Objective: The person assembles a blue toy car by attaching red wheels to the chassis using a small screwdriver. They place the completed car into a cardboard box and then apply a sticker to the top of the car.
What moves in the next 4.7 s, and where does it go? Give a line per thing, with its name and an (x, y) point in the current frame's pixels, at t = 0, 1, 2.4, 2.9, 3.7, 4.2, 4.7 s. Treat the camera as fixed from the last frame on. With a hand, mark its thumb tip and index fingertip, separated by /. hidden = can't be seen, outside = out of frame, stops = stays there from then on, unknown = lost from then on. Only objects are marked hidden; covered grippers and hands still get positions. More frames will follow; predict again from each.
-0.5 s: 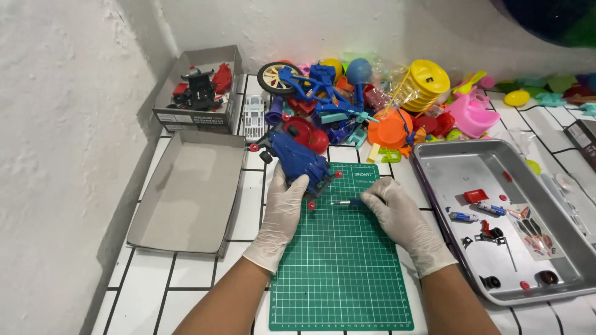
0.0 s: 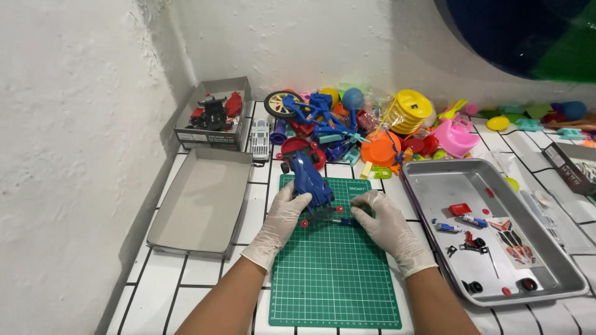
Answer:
blue toy car: (309, 181) (322, 183) (208, 187) (206, 192) stops
sticker sheet: (514, 242) (514, 242) (514, 242) (514, 242) (506, 233) (505, 231) (502, 230)
left hand: (318, 195)/(315, 178) (322, 198)/(315, 179) (194, 196)/(197, 188) (237, 197)/(230, 175) (363, 244)/(366, 216) stops
right hand: (352, 213)/(350, 204) (330, 213)/(337, 188) (218, 208)/(223, 201) (278, 203)/(276, 195) (497, 240)/(522, 245) (506, 249)/(518, 258) (496, 243)/(514, 246)

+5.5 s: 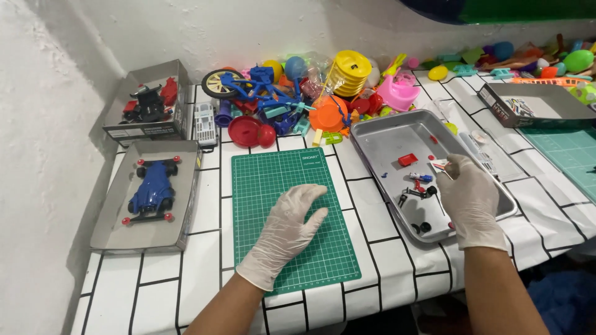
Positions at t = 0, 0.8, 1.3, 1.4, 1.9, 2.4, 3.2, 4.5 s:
sticker sheet: (441, 168) (439, 169) (417, 164) (416, 167) (330, 174) (189, 176) (172, 181) (177, 195)
shallow gray cardboard box lid: (147, 197) (147, 197) (147, 197) (147, 197) (147, 197) (147, 197) (161, 200) (163, 201)
left hand: (323, 211)/(324, 190) (381, 200)/(380, 190) (442, 165)/(430, 179) (425, 164)/(419, 171) (339, 175)/(335, 168) (137, 178)/(121, 164) (106, 217)/(114, 207) (113, 224)/(120, 216)
right hand: (448, 174)/(451, 160) (445, 178)/(449, 183) (423, 176)/(428, 170) (417, 178)/(423, 168) (339, 178)/(341, 176) (202, 178)/(211, 160) (182, 183)/(191, 176) (184, 208)/(198, 194)

